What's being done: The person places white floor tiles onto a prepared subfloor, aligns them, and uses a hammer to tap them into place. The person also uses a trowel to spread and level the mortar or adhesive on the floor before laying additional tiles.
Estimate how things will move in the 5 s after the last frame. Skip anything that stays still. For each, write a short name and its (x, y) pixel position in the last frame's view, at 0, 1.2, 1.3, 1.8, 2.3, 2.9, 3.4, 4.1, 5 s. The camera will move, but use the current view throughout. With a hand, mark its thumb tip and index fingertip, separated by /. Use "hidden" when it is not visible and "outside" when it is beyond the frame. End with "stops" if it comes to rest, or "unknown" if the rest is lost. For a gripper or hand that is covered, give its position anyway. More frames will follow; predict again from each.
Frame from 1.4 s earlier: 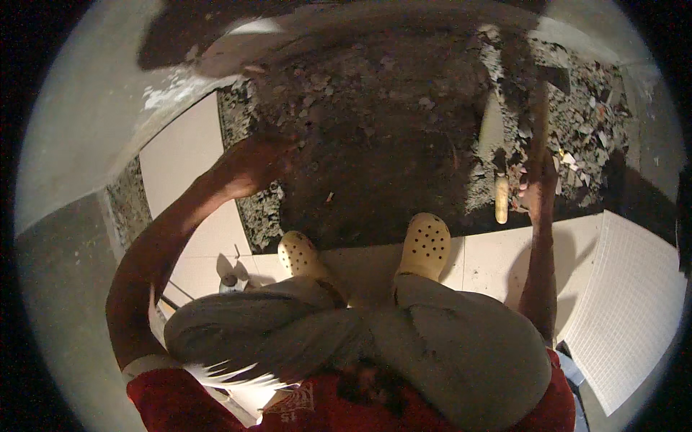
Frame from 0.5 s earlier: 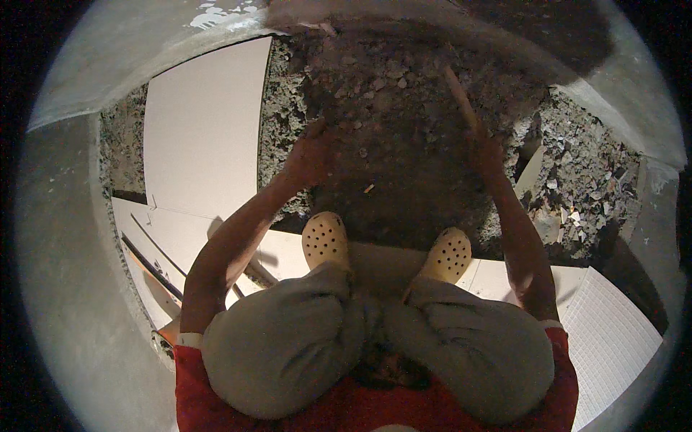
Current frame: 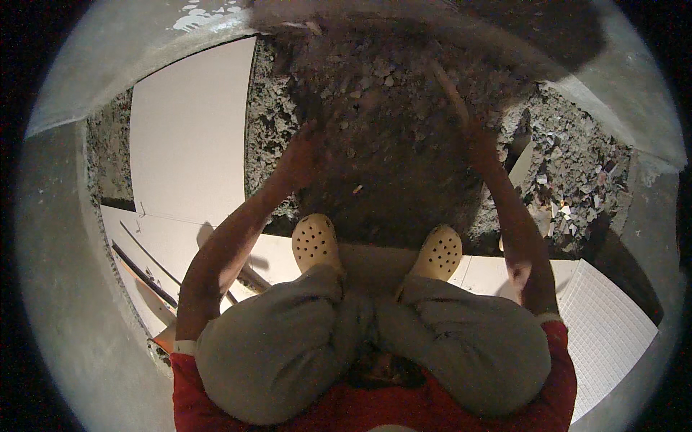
wooden-handled hammer with thick steel head: hidden (247, 279) (247, 279) (247, 279) (242, 277) (240, 166) (489, 109) (426, 113) (543, 72)
wooden-handled chipping hammer with flat blade: (452, 95) (558, 202) (558, 203) (557, 208) (556, 205) (521, 232) stops
rubber mallet with thin handle: hidden (208, 276) (190, 302) (214, 314) (214, 314) (214, 314) (214, 314) (214, 314) hidden
left hand: (325, 157)/(329, 126) (242, 286)/(240, 295) (241, 286)/(240, 296) (249, 278)/(247, 289) (249, 281)/(249, 292) (284, 186)/(277, 178) (355, 173)/(354, 141) (352, 150)/(338, 118) (349, 151)/(336, 117)
right hand: (467, 127)/(478, 114) (472, 194)/(477, 187) (471, 199)/(477, 191) (504, 208)/(512, 202) (498, 209)/(507, 203) (346, 231)/(350, 183) (483, 143)/(479, 140) (440, 140)/(446, 136) (510, 98)/(507, 89)

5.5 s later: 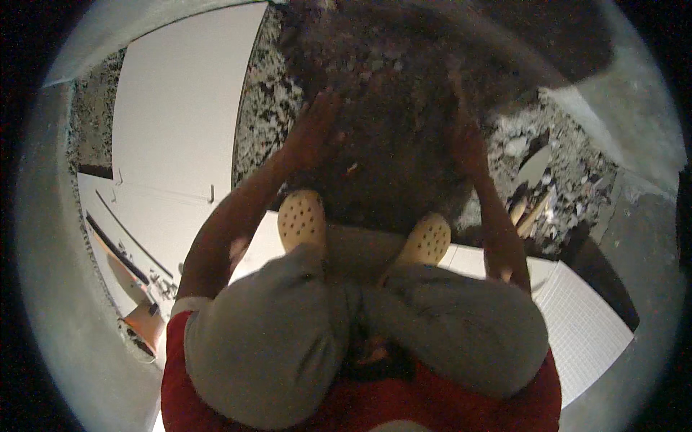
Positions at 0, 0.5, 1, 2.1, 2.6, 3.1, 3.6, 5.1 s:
wooden-handled hammer with thick steel head: (461, 99) (624, 90) (462, 87) (528, 104) (500, 101) (505, 131) (656, 199) (538, 150)
right hand: (450, 129)/(462, 118) (628, 114)/(619, 81) (465, 127)/(465, 116) (509, 128)/(520, 126) (494, 128)/(503, 127) (504, 156)/(503, 152) (616, 183)/(617, 173) (526, 165)/(521, 170)

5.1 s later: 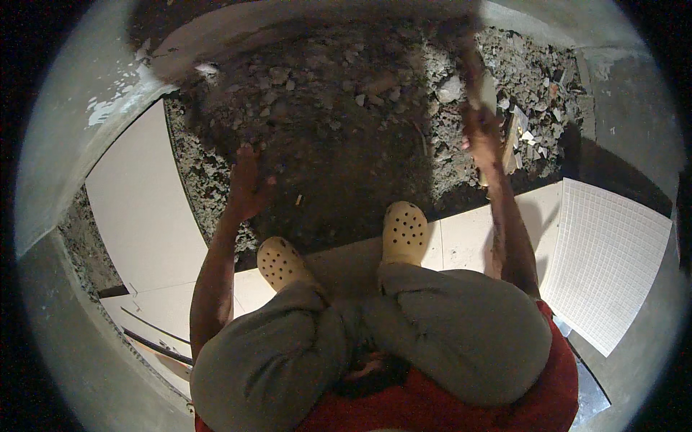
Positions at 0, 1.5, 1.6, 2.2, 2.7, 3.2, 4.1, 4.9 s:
wooden-handled hammer with thick steel head: (474, 81) (456, 64) (501, 40) (467, 67) (473, 59) (515, 49) (479, 51) (431, 67)
right hand: (469, 104)/(468, 111) (453, 79)/(446, 90) (486, 69)/(478, 80) (453, 89)/(457, 85) (457, 70)/(464, 60) (462, 51)/(470, 63) (455, 63)/(454, 70) (418, 70)/(416, 76)

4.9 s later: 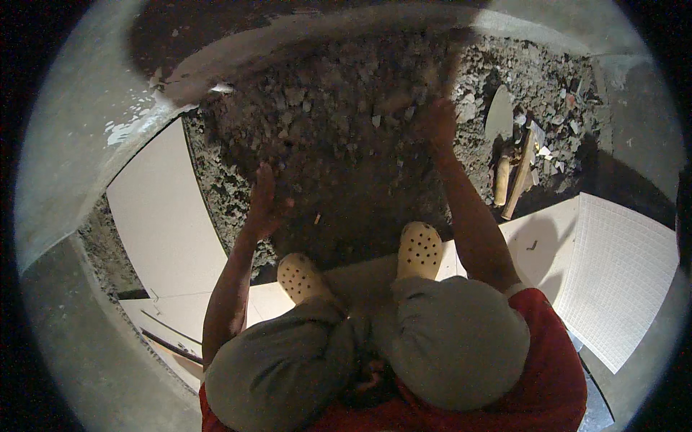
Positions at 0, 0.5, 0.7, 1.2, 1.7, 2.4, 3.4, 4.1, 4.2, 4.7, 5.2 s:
wooden-handled hammer with thick steel head: (446, 84) (444, 84) (404, 73) (399, 67) (366, 61) (328, 97) (348, 35) (374, 87) (376, 112) (357, 155) (367, 159)
right hand: (433, 89)/(431, 93) (426, 111)/(430, 108) (407, 107)/(414, 96) (419, 91)/(422, 78) (392, 77)/(393, 66) (356, 117)/(361, 106) (344, 63)/(346, 49) (386, 151)/(390, 137) (388, 169)/(388, 150) (383, 166)/(382, 153) (389, 173)/(394, 156)

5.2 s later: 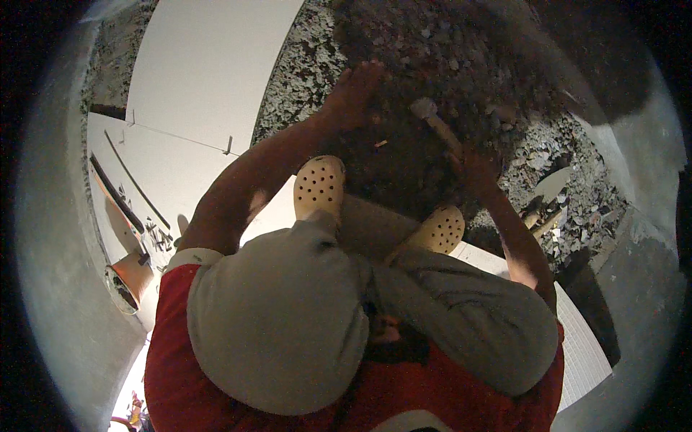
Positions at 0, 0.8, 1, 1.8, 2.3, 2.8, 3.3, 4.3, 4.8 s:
wooden-handled hammer with thick steel head: (443, 131) (443, 131) (444, 138) (403, 131) (390, 128) (421, 160) (469, 164) (442, 147) (487, 169)
left hand: (379, 115)/(381, 66) (377, 113)/(380, 69) (371, 108)/(376, 69) (343, 91)/(352, 65) (340, 85)/(348, 61) (353, 103)/(366, 81) (364, 118)/(381, 99) (376, 135)/(393, 108) (391, 154)/(410, 129)
right hand: (453, 155)/(464, 146) (456, 160)/(459, 152) (450, 165)/(455, 153) (419, 159)/(428, 144) (404, 151)/(413, 138) (437, 186)/(445, 164) (474, 189)/(479, 185) (453, 175)/(462, 169) (486, 195)/(493, 184)

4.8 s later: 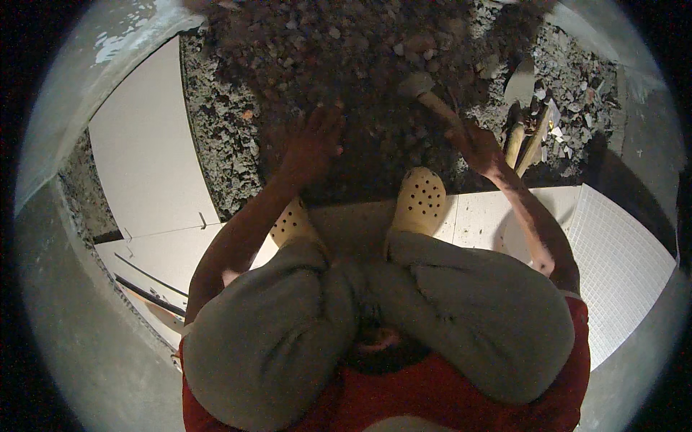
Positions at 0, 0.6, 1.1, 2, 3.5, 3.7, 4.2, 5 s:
wooden-handled hammer with thick steel head: (440, 108) (457, 77) (435, 77) (564, 203) (557, 96) (554, 106) stops
pointed trowel with wooden handle: (518, 106) (518, 106) (518, 106) (518, 106) (518, 106) (518, 106) (516, 105) (497, 81)
left hand: (337, 149)/(339, 117) (335, 149)/(341, 118) (328, 149)/(337, 117) (328, 107)/(342, 91) (488, 149)/(472, 133) (490, 150)/(473, 132) (492, 153)/(463, 132) (466, 128)/(443, 103)
right hand: (449, 137)/(454, 120) (448, 102)/(457, 97) (431, 100)/(445, 94) (539, 206)/(539, 208) (555, 119)/(560, 120) (575, 143)/(585, 150) (580, 80)/(583, 78) (564, 139)/(575, 141)

